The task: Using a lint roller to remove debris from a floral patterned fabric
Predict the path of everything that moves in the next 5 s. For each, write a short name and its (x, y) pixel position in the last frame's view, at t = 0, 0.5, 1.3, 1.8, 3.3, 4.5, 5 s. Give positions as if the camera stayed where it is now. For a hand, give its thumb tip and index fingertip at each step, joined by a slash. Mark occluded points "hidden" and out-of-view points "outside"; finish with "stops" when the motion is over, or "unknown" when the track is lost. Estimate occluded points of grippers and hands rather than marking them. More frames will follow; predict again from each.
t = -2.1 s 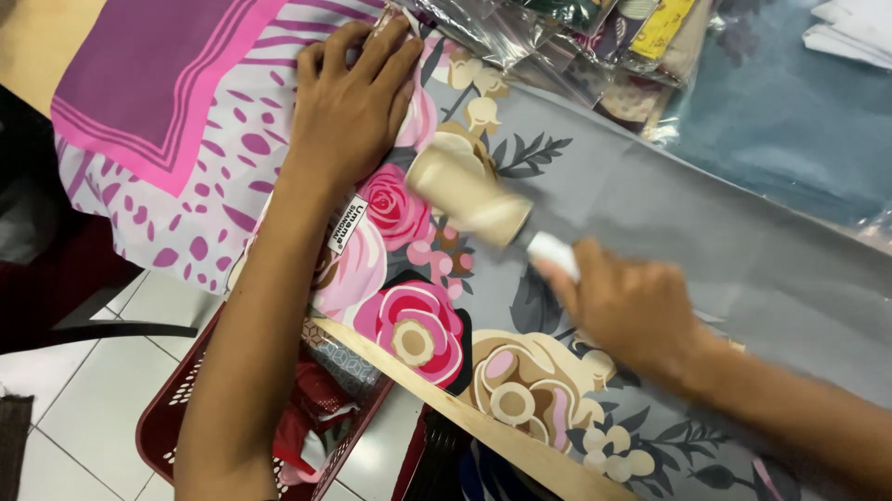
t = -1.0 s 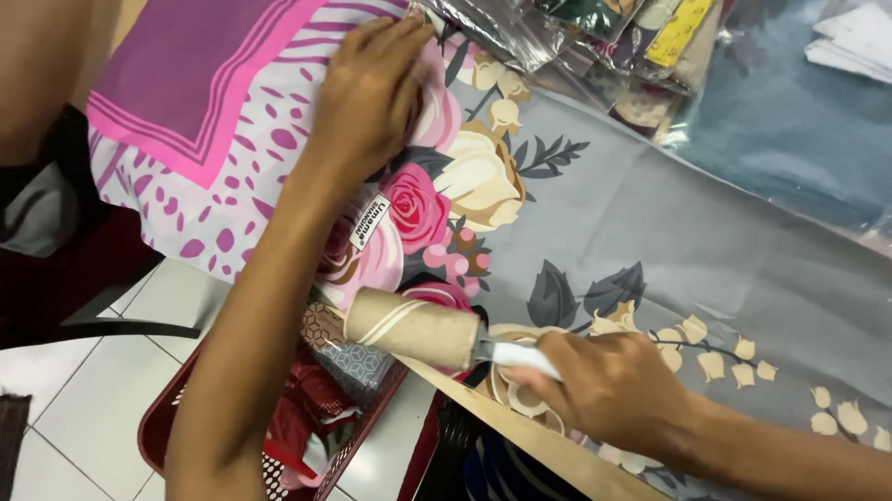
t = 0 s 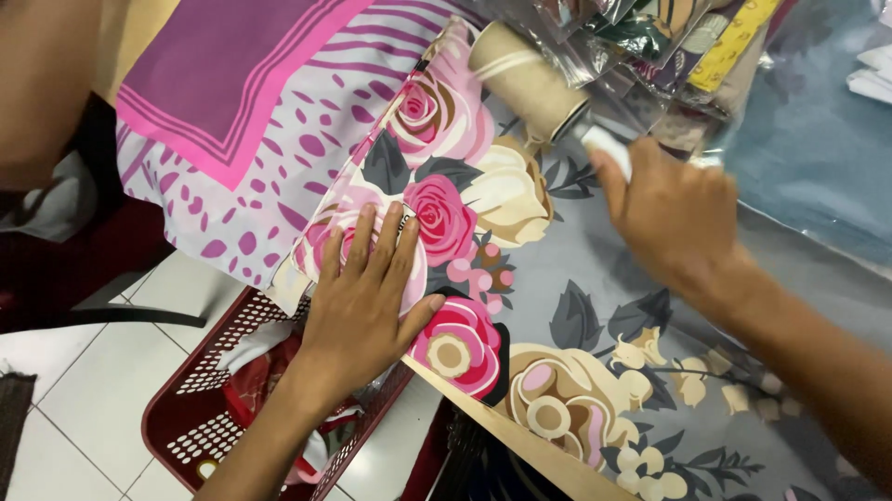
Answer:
lint roller with white handle: (544, 100) (483, 132) (410, 215) (402, 217) (532, 81) (576, 127) (526, 281)
left hand: (443, 300)/(416, 222) (443, 300)/(414, 223) (418, 302)/(411, 274) (400, 345)/(406, 315) (407, 273)/(371, 220) (397, 284)/(367, 219) (464, 170)/(496, 140)
right hand: (594, 158)/(637, 178) (539, 180)/(584, 173) (480, 267)/(523, 262) (471, 255)/(512, 256) (578, 139)/(622, 146) (618, 180)/(656, 187) (572, 343)/(608, 333)

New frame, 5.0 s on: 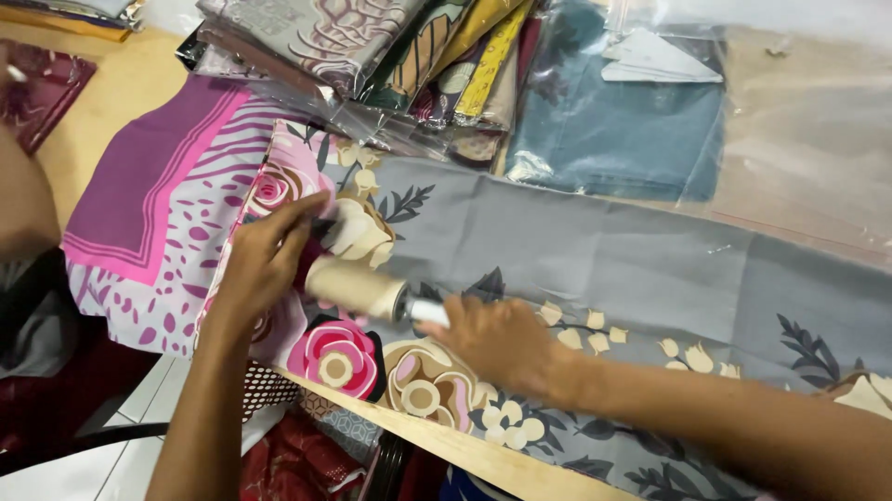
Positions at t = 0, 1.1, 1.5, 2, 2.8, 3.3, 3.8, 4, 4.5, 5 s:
lint roller with white handle: (374, 295) (373, 363) (369, 430) (381, 411) (369, 383) (365, 418) (374, 390) (370, 308) (349, 185) (334, 178)
left hand: (307, 226)/(326, 199) (353, 224)/(333, 170) (354, 224)/(335, 172) (354, 225)/(336, 172) (354, 225)/(337, 173) (355, 224)/(337, 172) (333, 214)/(312, 167) (257, 228)/(255, 207) (282, 277)/(275, 243) (282, 278)/(278, 239)
right hand: (421, 334)/(459, 320) (435, 394)/(480, 375) (433, 447)/(459, 397) (449, 432)/(466, 399) (433, 403)/(469, 385) (435, 433)/(463, 414) (438, 407)/(470, 382) (441, 335)/(471, 326) (395, 209)/(433, 200) (376, 208)/(418, 203)

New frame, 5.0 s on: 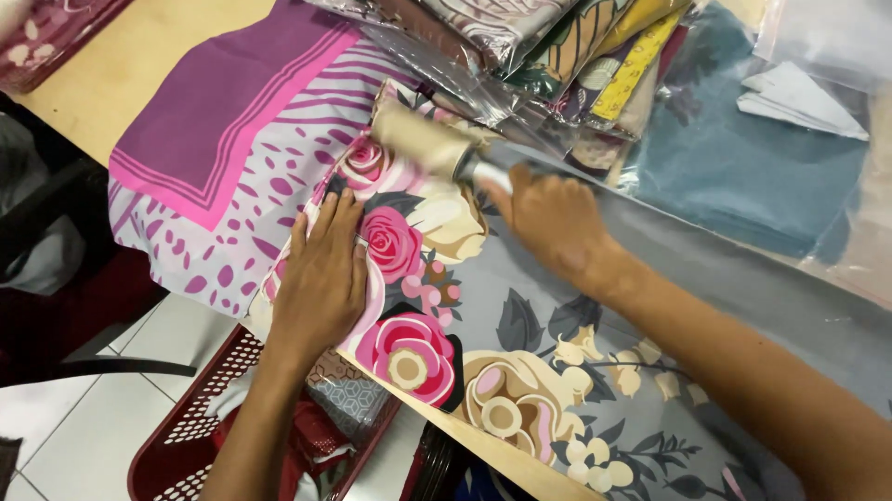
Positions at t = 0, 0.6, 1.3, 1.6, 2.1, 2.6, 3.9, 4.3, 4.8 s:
lint roller with white handle: (436, 149) (454, 118) (445, 226) (502, 165) (591, 331) (684, 347) (853, 438) outside hidden
left hand: (361, 249)/(362, 204) (361, 247)/(364, 210) (360, 247)/(364, 211) (360, 249)/(364, 211) (397, 250)/(381, 217) (569, 326)/(578, 287) (618, 329)/(596, 259) (657, 374)/(677, 289) (705, 364)/(730, 292)
right hand: (477, 192)/(518, 195) (486, 170)/(533, 174) (498, 275)/(535, 270) (545, 221)/(584, 225) (668, 394)/(703, 403) (765, 415)/(790, 428) outside outside unknown

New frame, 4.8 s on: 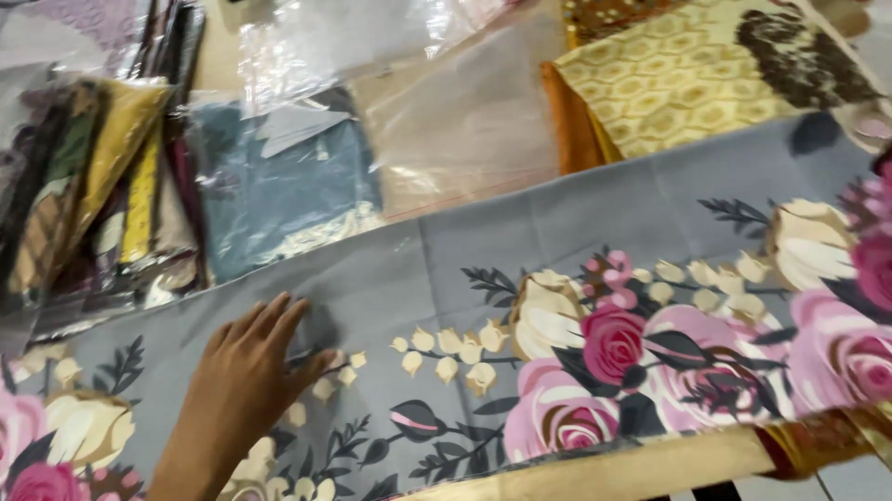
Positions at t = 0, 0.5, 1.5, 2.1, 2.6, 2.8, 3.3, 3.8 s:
lint roller with white handle: hidden hidden outside outside outside outside (811, 306) (698, 312)
grey floral fabric: (453, 345) (453, 345) (567, 326) (587, 322) (528, 321) (498, 318) (465, 335) (458, 341)
left hand: (334, 361)/(306, 303) (653, 205)/(650, 184) (869, 118)/(875, 103) (882, 94)/outside (807, 77)/(812, 64) (720, 108)/(731, 101) (583, 180)/(598, 177) (520, 193)/(563, 195)

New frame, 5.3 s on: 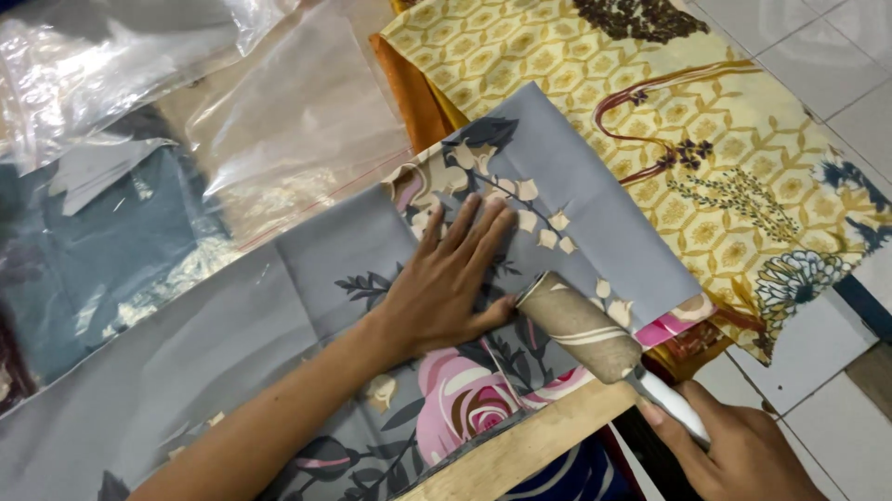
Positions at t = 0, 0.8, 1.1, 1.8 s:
lint roller with white handle: (602, 345) (647, 318) (726, 261) (678, 169)
left hand: (518, 303)/(515, 215) (545, 361)/(537, 243) stops
right hand: (648, 405)/(687, 433) (702, 398)/(710, 397) (753, 340)/(783, 380) (717, 247)/(737, 278)

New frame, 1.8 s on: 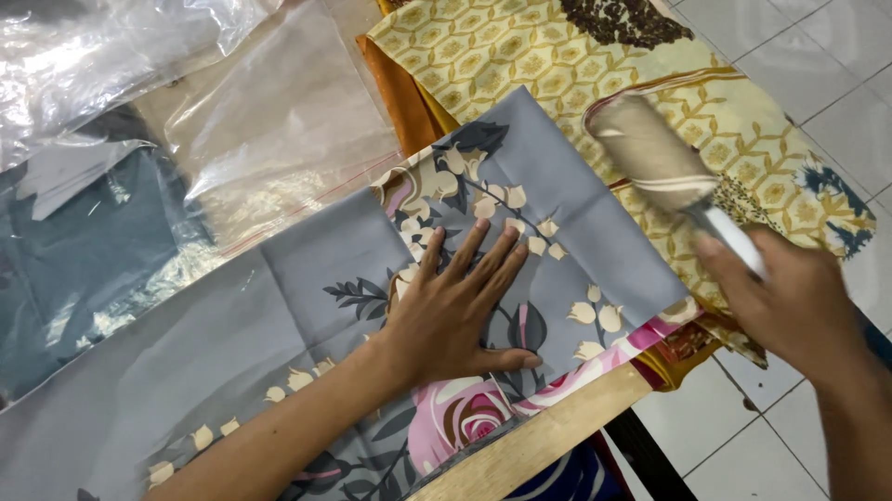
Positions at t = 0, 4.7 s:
lint roller with white handle: (668, 174) (616, 229)
left hand: (537, 368)/(525, 247) (476, 263)/(425, 182)
right hand: (706, 251)/(725, 282) (664, 176)/(661, 183)

